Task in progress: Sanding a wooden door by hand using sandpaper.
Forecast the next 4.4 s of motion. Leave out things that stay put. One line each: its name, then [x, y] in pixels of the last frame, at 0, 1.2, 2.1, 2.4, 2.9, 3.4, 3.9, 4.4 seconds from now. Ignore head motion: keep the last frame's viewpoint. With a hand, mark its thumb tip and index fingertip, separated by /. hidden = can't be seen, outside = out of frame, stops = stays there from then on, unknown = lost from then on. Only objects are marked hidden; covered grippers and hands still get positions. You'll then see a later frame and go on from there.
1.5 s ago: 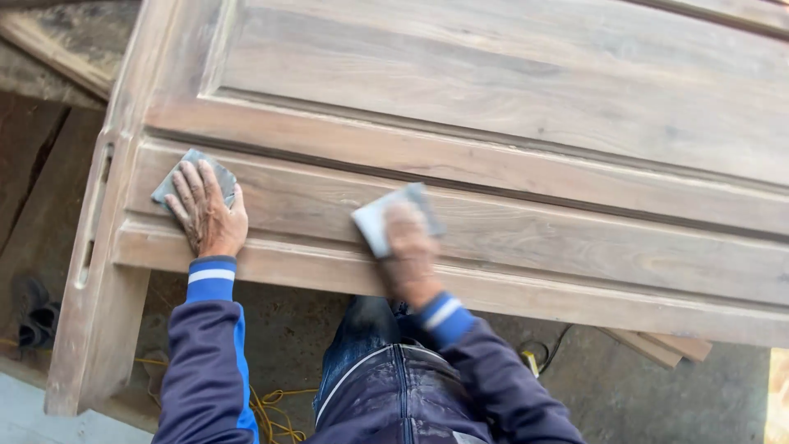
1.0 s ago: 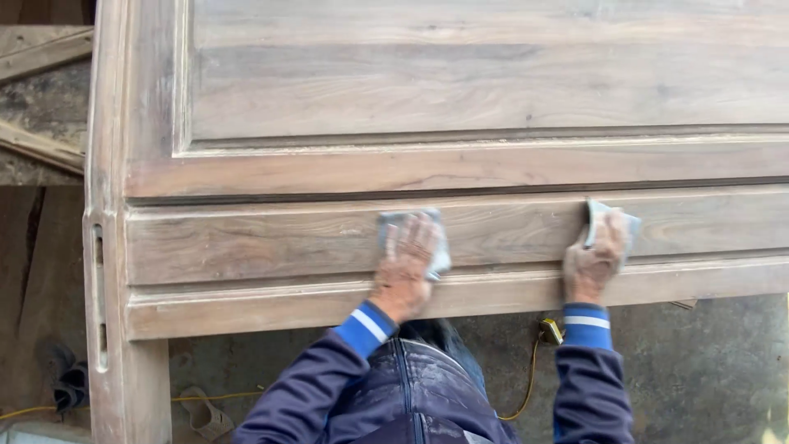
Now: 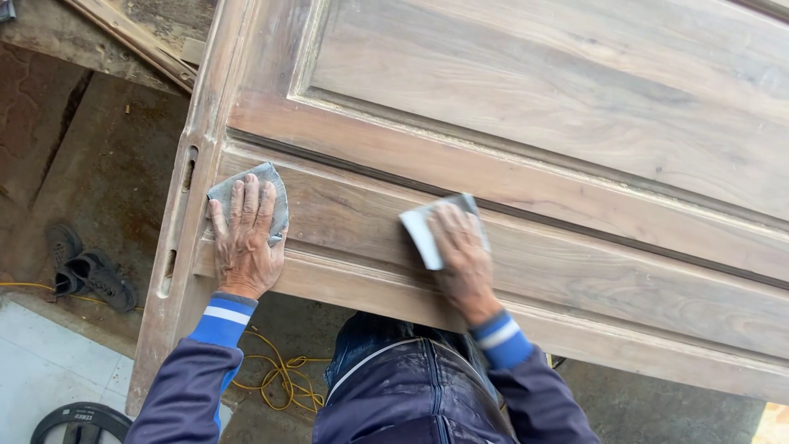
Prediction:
worn gray folded sandpaper: [250, 201] [223, 203] [249, 204] [241, 209] [239, 216] [246, 211] [294, 215] [459, 244]
pale blue-white folded sandpaper: [441, 229] [286, 188] [546, 306] [399, 270] [432, 281] [467, 292] [500, 262] [713, 314]
left hand: [287, 228]/[270, 185] [242, 225]/[217, 188] [280, 228]/[261, 189] [266, 222]/[246, 189] [264, 228]/[234, 198] [271, 227]/[246, 195] [332, 233]/[300, 198] [452, 267]/[474, 231]
right hand: [436, 248]/[432, 214] [280, 205]/[258, 174] [520, 314]/[524, 289] [399, 281]/[374, 265] [438, 294]/[407, 279] [468, 305]/[440, 288] [500, 284]/[488, 258] [681, 319]/[691, 298]

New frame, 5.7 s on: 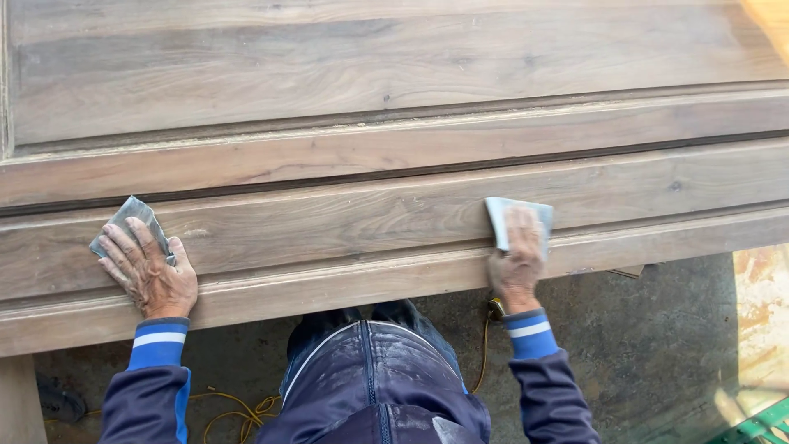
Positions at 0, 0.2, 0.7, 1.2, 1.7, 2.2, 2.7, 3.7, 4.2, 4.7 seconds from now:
worn gray folded sandpaper: [133, 231] [133, 230] [481, 234] [250, 235] [244, 229] [192, 242] [190, 240] [166, 254] [164, 251] [135, 258]
pale blue-white folded sandpaper: [518, 224] [357, 257] [611, 202] [367, 235] [556, 202] [484, 244] [391, 225] [259, 252] [252, 259] [312, 254]
left hand: [179, 242]/[129, 217] [180, 239]/[130, 216] [465, 261]/[484, 219] [282, 258]/[260, 220] [278, 254]/[255, 215] [225, 268]/[205, 228] [221, 267]/[203, 226] [202, 272]/[166, 238] [202, 270]/[162, 235] [166, 286]/[134, 242]
right hand: [508, 239]/[511, 210] [358, 283]/[334, 257] [593, 202]/[600, 188] [375, 263]/[348, 229] [535, 211]/[545, 196] [478, 260]/[474, 231] [396, 244]/[381, 214] [284, 274]/[243, 262] [271, 267]/[234, 266] [324, 268]/[290, 255]

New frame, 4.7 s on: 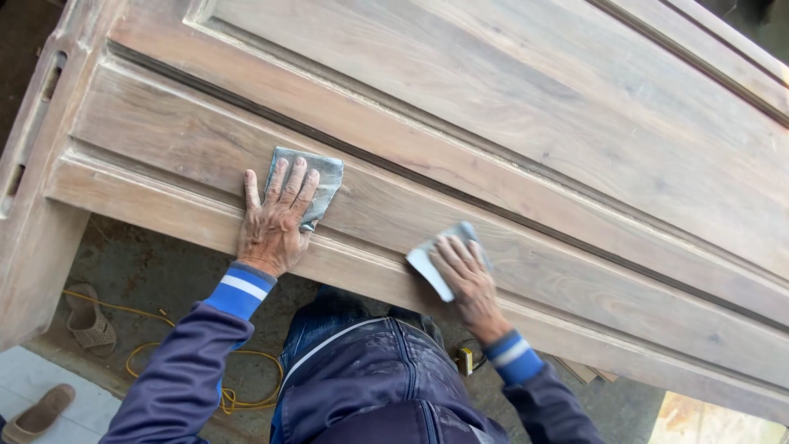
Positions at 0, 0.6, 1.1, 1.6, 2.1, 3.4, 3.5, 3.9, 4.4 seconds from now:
worn gray folded sandpaper: [304, 186] [243, 152] [243, 146] [229, 144] [185, 134] [119, 105] [138, 101] [515, 260] [507, 243]
pale blue-white folded sandpaper: [446, 259] [488, 261] [482, 268] [357, 212] [271, 171] [322, 185] [320, 182] [604, 286] [666, 308]
left hand: [310, 222]/[316, 173] [254, 186]/[256, 140] [255, 180]/[255, 134] [238, 170]/[228, 128] [187, 158]/[161, 117] [156, 140]/[124, 86] [182, 138]/[146, 86] [501, 289]/[529, 256] [508, 275]/[517, 233]
right hand: [445, 275]/[431, 251] [475, 274]/[481, 245] [469, 276]/[476, 253] [357, 228]/[341, 196] [285, 197]/[250, 165] [330, 212]/[306, 169] [318, 205]/[299, 167] [585, 281]/[601, 266] [655, 317]/[671, 295]

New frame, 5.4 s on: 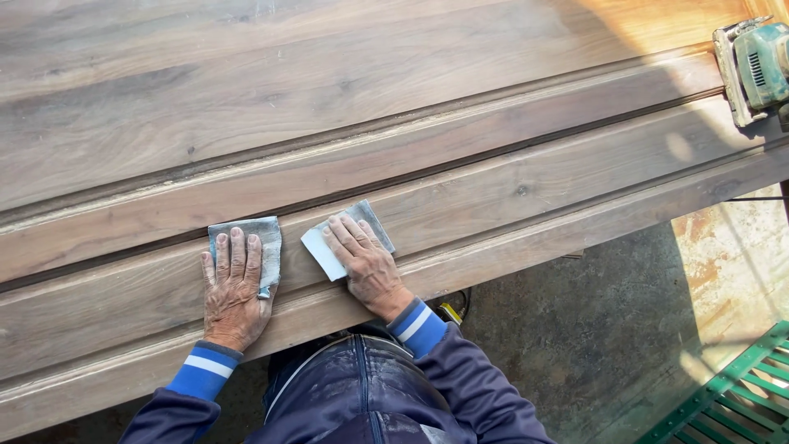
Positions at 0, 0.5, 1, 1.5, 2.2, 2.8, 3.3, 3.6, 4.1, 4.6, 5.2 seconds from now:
worn gray folded sandpaper: [247, 253] [248, 248] [247, 250] [246, 250] [245, 248] [245, 247] [244, 246] [244, 248] [248, 243] [308, 248] [418, 246]
pale blue-white folded sandpaper: [346, 239] [394, 249] [408, 243] [386, 230] [348, 253] [367, 257] [452, 232] [424, 225] [459, 233] [565, 225] [565, 229]
left hand: [275, 280]/[256, 238] [277, 277]/[257, 236] [276, 277]/[256, 235] [276, 277]/[255, 235] [274, 276]/[255, 233] [276, 275]/[254, 231] [276, 273]/[254, 229] [276, 274]/[256, 231] [272, 272]/[260, 229] [305, 274]/[318, 234] [408, 267]/[425, 257]
right hand: [370, 250]/[341, 222] [405, 260]/[383, 233] [407, 255]/[387, 231] [393, 247]/[369, 224] [357, 268]/[334, 251] [376, 265]/[354, 256] [446, 247]/[430, 238] [420, 238]/[415, 218] [449, 250]/[451, 233] [550, 226]/[554, 214] [549, 232]/[556, 217]

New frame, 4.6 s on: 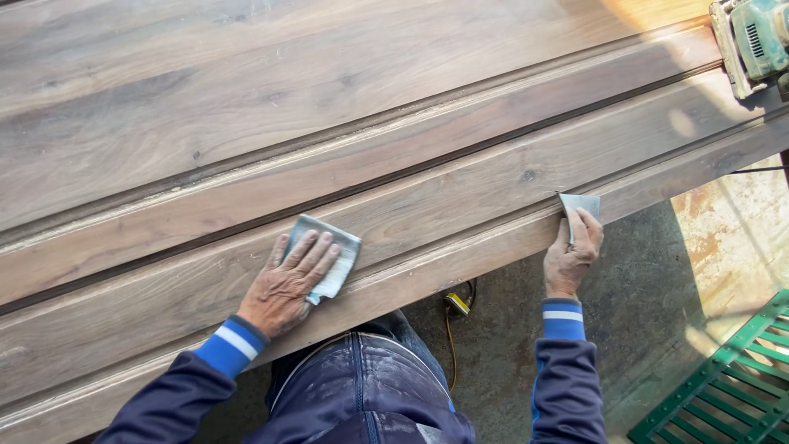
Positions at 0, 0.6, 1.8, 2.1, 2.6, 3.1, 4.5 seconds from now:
worn gray folded sandpaper: [320, 255] [430, 245] [428, 270] [386, 280] [362, 261] [387, 172] [192, 213]
pale blue-white folded sandpaper: [579, 216] [579, 220] [581, 222] [584, 220] [579, 222] [586, 227] [529, 119]
left hand: [320, 281]/[330, 241] [422, 267]/[438, 256] [440, 297]/[429, 270] [387, 289]/[385, 282] [357, 259]/[356, 262] [382, 202]/[406, 159] [215, 242]/[213, 200]
right hand: [564, 218]/[567, 205] [562, 224]/[569, 209] [559, 224]/[567, 210] [562, 221]/[568, 208] [559, 225]/[563, 212] [566, 231]/[572, 218] [523, 129]/[520, 108]

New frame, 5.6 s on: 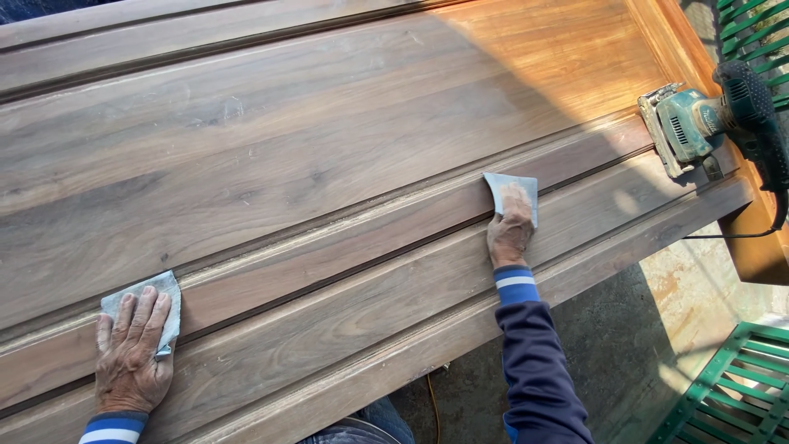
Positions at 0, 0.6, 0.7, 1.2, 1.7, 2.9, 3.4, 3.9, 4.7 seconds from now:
worn gray folded sandpaper: [144, 312] [143, 317] [144, 319] outside outside outside outside outside outside
pale blue-white folded sandpaper: [512, 199] [366, 235] [297, 280] [289, 275] [284, 278] [109, 342] [127, 335] [181, 319] outside
left hand: [170, 341]/[166, 299] [172, 338]/[165, 299] [173, 340]/[164, 301] outside outside outside outside outside outside
right hand: [497, 208]/[496, 191] [373, 251]/[356, 227] [317, 279]/[298, 264] [287, 287]/[278, 264] [267, 287]/[260, 271] [127, 360]/[90, 339] [138, 350]/[108, 326] [169, 332]/[166, 310] outside

